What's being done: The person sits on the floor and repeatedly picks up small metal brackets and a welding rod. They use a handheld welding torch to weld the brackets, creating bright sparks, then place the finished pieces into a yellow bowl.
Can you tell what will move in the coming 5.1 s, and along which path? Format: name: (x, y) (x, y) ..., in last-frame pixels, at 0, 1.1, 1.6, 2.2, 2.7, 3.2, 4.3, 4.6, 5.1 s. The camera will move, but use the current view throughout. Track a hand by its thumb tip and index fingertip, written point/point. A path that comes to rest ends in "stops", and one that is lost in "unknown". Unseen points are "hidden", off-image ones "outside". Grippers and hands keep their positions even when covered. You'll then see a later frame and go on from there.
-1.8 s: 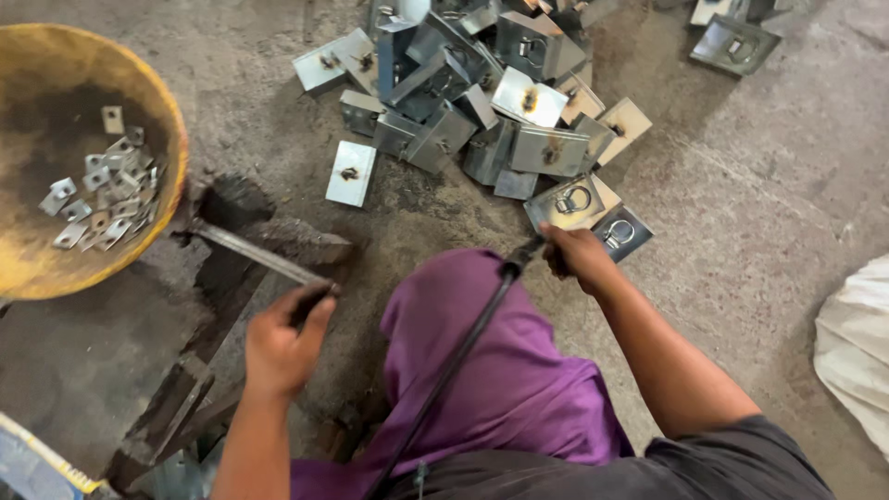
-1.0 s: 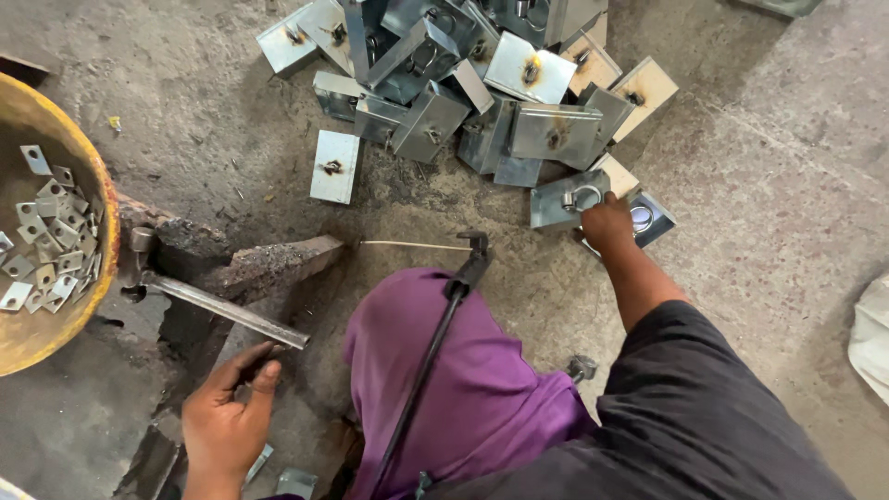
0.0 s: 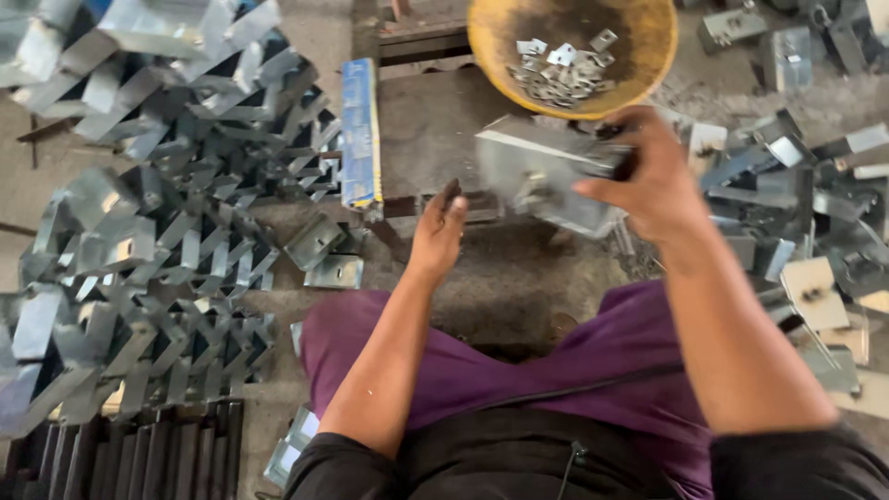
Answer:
galvanized metal box with ring latch: (549, 174) (444, 175) (451, 170) stops
black welding electrode holder with rod: (755, 342) (755, 342) hidden hidden hidden hidden hidden (784, 305) (819, 199)
small metal tab with hole: hidden hidden hidden hidden (604, 75) hidden (450, 229) (446, 213) (429, 205)
left hand: (463, 201)/(458, 184) (418, 212)/(405, 191) (409, 203)/(397, 195) (406, 199)/(397, 193) (402, 200)/(396, 194) (438, 207)/(457, 198) (458, 232)/(459, 231) (445, 223)/(445, 226) (425, 213)/(430, 215)
right hand: (579, 188)/(610, 127) (501, 140)/(503, 123) (556, 100)/(577, 68) (578, 102)/(584, 81) (605, 77)/(603, 69) (495, 184)/(489, 175) (738, 253)/(787, 239) (787, 291)/(772, 298) (845, 185)/(831, 160)

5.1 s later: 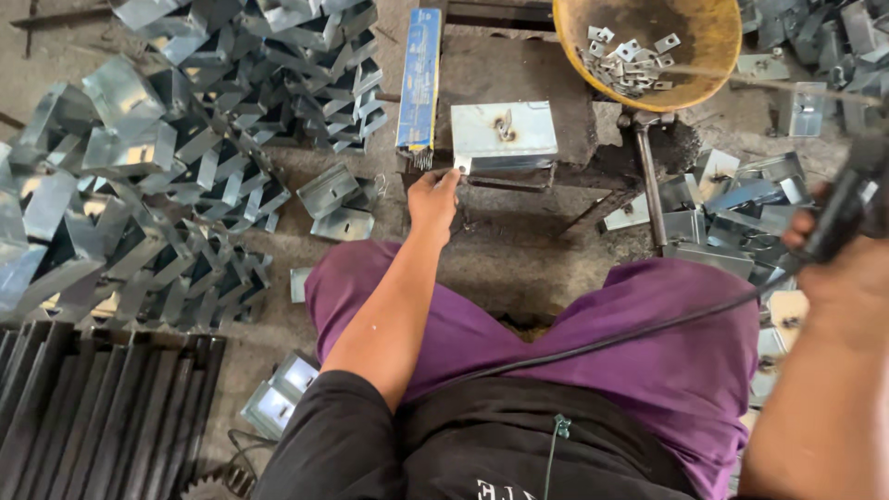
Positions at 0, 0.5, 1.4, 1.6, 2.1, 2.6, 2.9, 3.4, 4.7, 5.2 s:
black welding electrode holder with rod: (847, 201) (616, 227) (586, 219) (585, 219) (590, 218) (585, 217) (583, 216) (582, 219) (437, 242) (434, 220)
small metal tab with hole: (461, 165) (449, 160) (454, 159) (456, 161) (460, 160) hidden hidden hidden (473, 149) (473, 149)
left hand: (456, 172)/(458, 176) (450, 165)/(449, 177) (455, 165)/(453, 175) (455, 165)/(453, 175) (455, 166)/(456, 172) (454, 166)/(457, 172) (453, 167)/(456, 170) (453, 165)/(454, 175) (529, 250)/(518, 236) (539, 229)/(531, 212)
right hand: (871, 192)/(852, 175) (561, 245)/(623, 200) (541, 249)/(595, 196) (543, 250)/(596, 196) (547, 249)/(599, 197) (545, 251)/(592, 198) (545, 253)/(588, 199) (540, 252)/(586, 203) (464, 278)/(445, 240) (461, 260)/(445, 222)

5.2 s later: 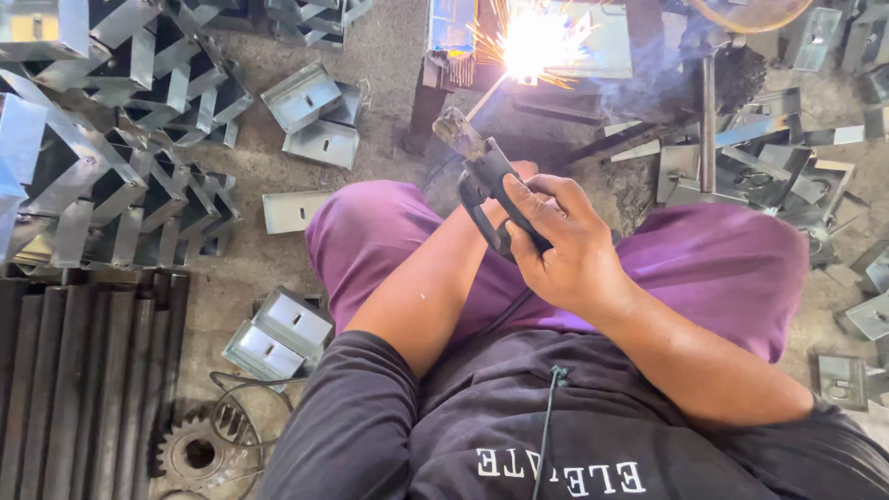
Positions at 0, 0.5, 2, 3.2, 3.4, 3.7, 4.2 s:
galvanized metal box with ring latch: (569, 42) (569, 42) (569, 51) (590, 53) (595, 43) (621, 36) (599, 60)
black welding electrode holder with rod: (489, 172) (495, 166) (803, 153) (780, 159) stops
small metal tab with hole: (526, 76) hidden (498, 85) (643, 26) outside outside (639, 16)
left hand: (562, 177)/(553, 155) (565, 167)/(558, 144) (621, 142)/(640, 70) (531, 94)/(516, 27) (533, 104)/(519, 56) (549, 106)/outside (547, 75)/(523, 4)
right hand: (516, 226)/(509, 179) (518, 221)/(516, 173) (861, 150)/(808, 135) (815, 145)/(775, 152) (815, 144)/(777, 148) (819, 135)/(775, 140) (816, 136)/(775, 142)

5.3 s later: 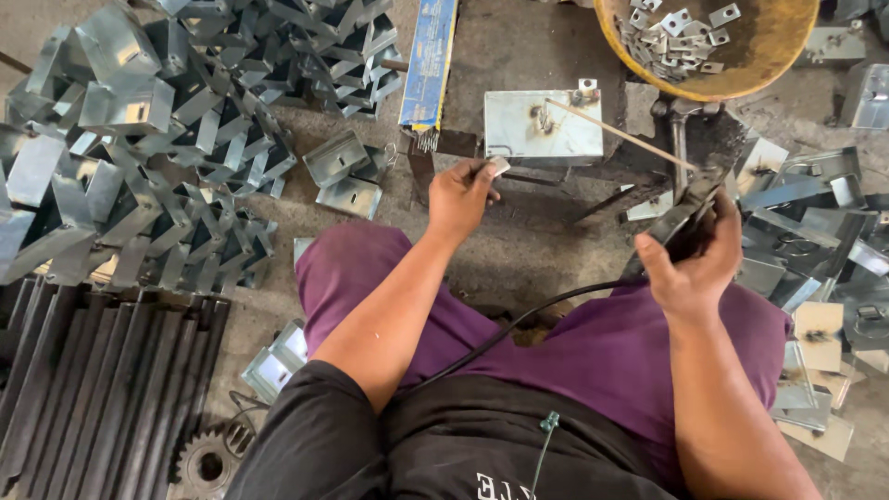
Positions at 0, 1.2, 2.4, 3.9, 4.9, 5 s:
black welding electrode holder with rod: (683, 222) (598, 241) (574, 246) (503, 256) (378, 257) (378, 257)
left hand: (492, 166)/(494, 162) (496, 163)/(494, 178) (499, 162)/(499, 174) (529, 184)/(516, 181) (567, 221)/(558, 204) (567, 221)/(558, 203)
right hand: (642, 235)/(702, 193) (583, 254)/(640, 203) (583, 257)/(631, 210) (523, 278)/(562, 221) (462, 275)/(480, 223) (462, 274)/(481, 219)

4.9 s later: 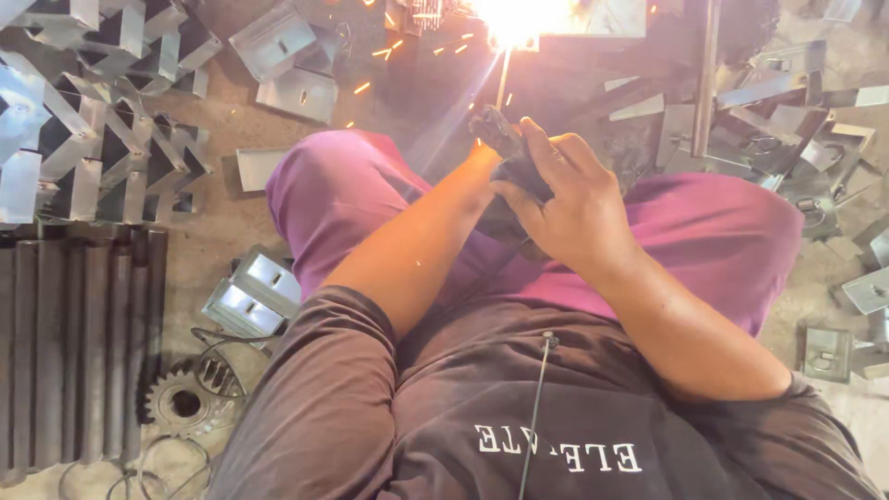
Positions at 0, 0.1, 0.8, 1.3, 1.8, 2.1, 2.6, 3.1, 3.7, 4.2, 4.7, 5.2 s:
galvanized metal box with ring latch: (576, 17) (576, 17) (576, 17) (576, 17) (576, 17) (576, 17) (580, 3) outside hidden hidden hidden hidden
galvanized metal box with ring latch: hidden hidden hidden hidden hidden hidden (778, 374) (778, 374) (778, 374) (778, 374) (751, 377) outside
black welding electrode holder with rod: (515, 157) (516, 156) (515, 150) (525, 142) (851, 197) (789, 290) (785, 312) (746, 316) stops
left hand: (573, 124)/(562, 104) (572, 124)/(562, 103) (568, 128)/(563, 106) (566, 134)/(566, 111) (554, 70)/(561, 64) (553, 42)/(561, 49) outside/(549, 12) (848, 19)/(826, 17) (633, 147)/(632, 138) (617, 149)/(608, 137) (615, 145)/(605, 133) (620, 161)/(604, 148)
right hand: (496, 187)/(527, 119) (497, 186)/(528, 114) (495, 184)/(526, 113) (497, 177)/(534, 104) outside/(828, 183) (751, 276)/(745, 277) (726, 307)/(708, 315) (650, 311)/(636, 318) (628, 339)/(630, 345) (675, 401)/(661, 384) (676, 401)/(660, 386) (856, 226)/(859, 220)

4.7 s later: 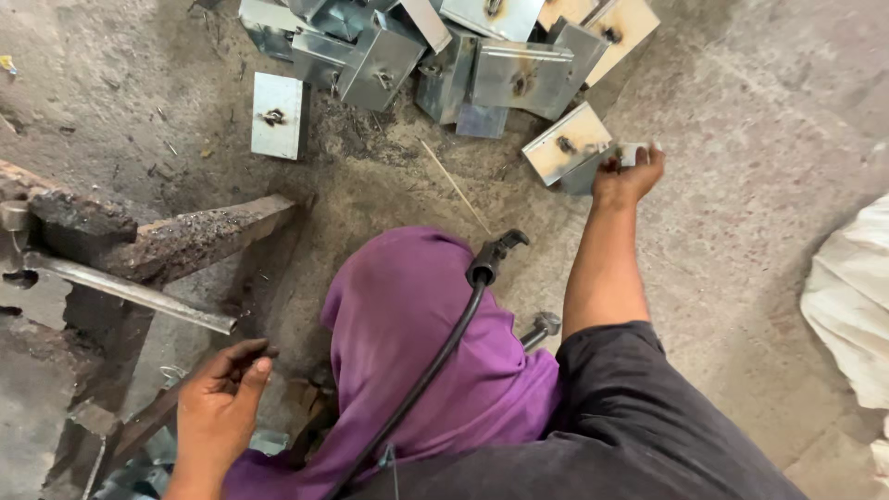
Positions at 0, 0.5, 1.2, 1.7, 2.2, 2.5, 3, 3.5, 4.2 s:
galvanized metal box with ring latch: (603, 165) (76, 321) (91, 429) (111, 411) (106, 418) (107, 419) (84, 437) stops
left hand: (268, 363)/(263, 347) (280, 369)/(278, 349) (197, 432)/(158, 434) (184, 439)/(144, 458) (183, 433)/(154, 437) (180, 431)/(162, 437) (176, 430)/(162, 432) (163, 444)/(152, 443) (182, 411)/(187, 391)
right hand: (657, 146)/(639, 141) (351, 199)/(338, 214) (138, 333)/(136, 299) (184, 336)/(175, 306) (174, 342)/(133, 301) (182, 326)/(152, 297) (83, 171)/(42, 153) (52, 145)/(28, 145) (174, 439)/(152, 434)

